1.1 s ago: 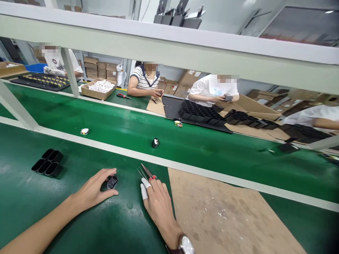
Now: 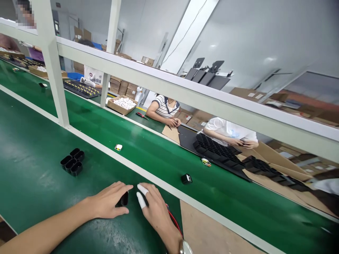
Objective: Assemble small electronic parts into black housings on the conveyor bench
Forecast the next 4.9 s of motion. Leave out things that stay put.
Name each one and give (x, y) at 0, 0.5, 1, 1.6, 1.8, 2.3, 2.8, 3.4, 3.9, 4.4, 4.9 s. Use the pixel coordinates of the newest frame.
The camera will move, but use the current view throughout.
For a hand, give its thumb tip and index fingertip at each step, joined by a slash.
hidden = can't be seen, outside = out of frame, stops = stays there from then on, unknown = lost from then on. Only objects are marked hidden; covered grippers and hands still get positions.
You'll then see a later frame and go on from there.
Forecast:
black plastic housing: (123, 199) (120, 191) hidden hidden hidden hidden hidden hidden (115, 181) (126, 192) (129, 198)
white-capped circuit module: (118, 147) (124, 151) (130, 197) (138, 199) (136, 198) (132, 199) (131, 199) (131, 200) (132, 204) (141, 203) (138, 205)
left hand: (127, 211)/(134, 188) (121, 203)/(130, 181) (126, 205)/(128, 182) (131, 204)/(130, 199) (131, 204)/(130, 198) (131, 203)/(129, 198) (131, 204)/(128, 199) (127, 207)/(127, 197) (114, 189)/(123, 170) (126, 198)/(132, 186) (127, 202)/(136, 192)
right hand: (142, 193)/(137, 185) (124, 152)/(127, 145) (132, 206)/(130, 188) (136, 214)/(137, 194) (133, 212)/(133, 193) (132, 214)/(132, 201) (131, 214)/(131, 202) (134, 209)/(135, 186) (133, 212)/(138, 191) (145, 213)/(151, 198) (143, 218)/(149, 202)

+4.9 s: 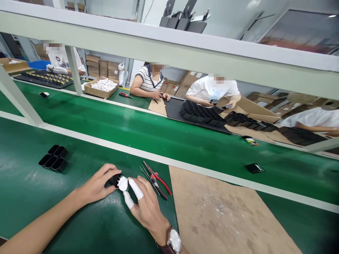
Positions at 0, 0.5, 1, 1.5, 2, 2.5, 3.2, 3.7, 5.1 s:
black plastic housing: (114, 180) (114, 181) (117, 182) (118, 185) (114, 184) (116, 184) (122, 184) (121, 185) (119, 185)
metal tweezers: (149, 179) (149, 179) (149, 179) (149, 179) (149, 179) (149, 179) (149, 179) (145, 178) (134, 188)
left hand: (115, 183)/(122, 172) (115, 184)/(123, 173) (117, 185)/(124, 174) (120, 191)/(125, 179) (116, 187)/(121, 179) (118, 187)/(120, 189) (118, 187)/(119, 188) (118, 191)/(124, 173) (120, 190)/(122, 182)
right hand: (131, 192)/(130, 178) (129, 191)/(129, 177) (129, 191)/(128, 178) (125, 195)/(123, 188) (127, 191)/(121, 180) (127, 190)/(122, 180) (132, 186)/(129, 174) (152, 183)/(143, 175) (137, 191)/(131, 195)

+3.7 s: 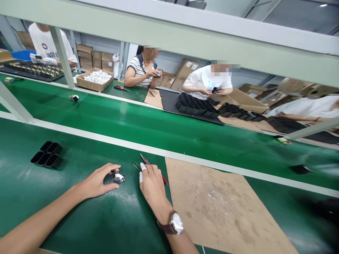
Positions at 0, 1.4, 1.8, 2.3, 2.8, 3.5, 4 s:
metal tweezers: (142, 170) (132, 180) stops
left hand: (116, 184)/(121, 166) (118, 183)/(120, 176) (118, 181)/(119, 175) (114, 177)/(118, 172) stops
right hand: (149, 174)/(140, 167) (134, 183)/(128, 187) (137, 186)/(133, 190) (139, 184)/(133, 186) (138, 184)/(132, 184) (139, 184)/(132, 185) (138, 182)/(131, 180)

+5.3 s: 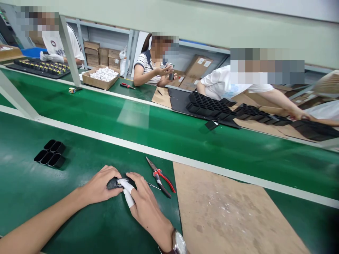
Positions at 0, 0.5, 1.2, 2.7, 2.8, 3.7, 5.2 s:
black plastic housing: (114, 184) (123, 185) (121, 143) (174, 147) stops
white-capped circuit module: (119, 183) (125, 184) (122, 141) (176, 146) stops
metal tweezers: (151, 186) (151, 186) (151, 186) (151, 186) (151, 186) (142, 181) (145, 173)
black plastic housing: (56, 161) (56, 161) (56, 161) (56, 161) (56, 161) (117, 163) (118, 168)
left hand: (121, 188)/(121, 181) (120, 188)/(122, 190) (120, 144)/(118, 137) outside (116, 210)/(115, 206) (119, 172)/(118, 172) (114, 176)/(118, 174)
right hand: (130, 192)/(121, 180) (123, 207)/(119, 204) (103, 228)/(106, 214) unknown

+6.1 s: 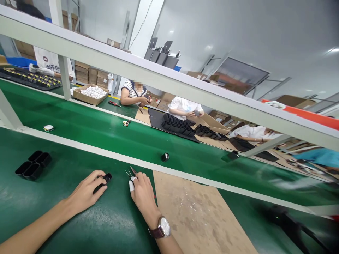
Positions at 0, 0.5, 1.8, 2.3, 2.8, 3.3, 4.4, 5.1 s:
metal tweezers: (133, 178) (117, 189) (134, 180) (137, 185) stops
black plastic housing: (106, 179) (103, 173) (104, 173) (104, 175) (104, 175) (104, 175) (106, 190) (108, 191)
white-capped circuit module: (49, 128) (49, 128) (49, 128) (49, 128) (49, 128) (123, 146) (127, 183) (124, 182)
left hand: (104, 185)/(106, 184) (103, 180)/(108, 176) (103, 179)/(105, 181) (93, 167)/(93, 171) (91, 151)/(88, 141) (110, 149)/(111, 139) (113, 198)/(118, 176) (113, 193)/(119, 178)
right hand: (136, 182)/(133, 184) (120, 190)/(116, 189) (141, 186)/(133, 182) (127, 195)/(118, 191) (126, 199)/(116, 195) (126, 191)/(125, 181) (125, 195)/(118, 183) (118, 200)/(118, 191)

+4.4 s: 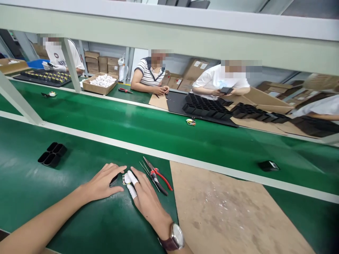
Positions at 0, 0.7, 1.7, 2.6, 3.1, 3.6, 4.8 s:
left hand: (123, 188)/(127, 168) (124, 183)/(128, 169) (124, 183)/(128, 170) (113, 188)/(122, 168) (124, 187)/(126, 173) (124, 186)/(127, 173) (124, 188)/(129, 175)
right hand: (136, 186)/(127, 174) (129, 190)/(128, 181) (131, 188)/(131, 169) (136, 185)/(134, 169) (133, 191)/(131, 174) (132, 191)/(133, 174) (130, 190)/(132, 170)

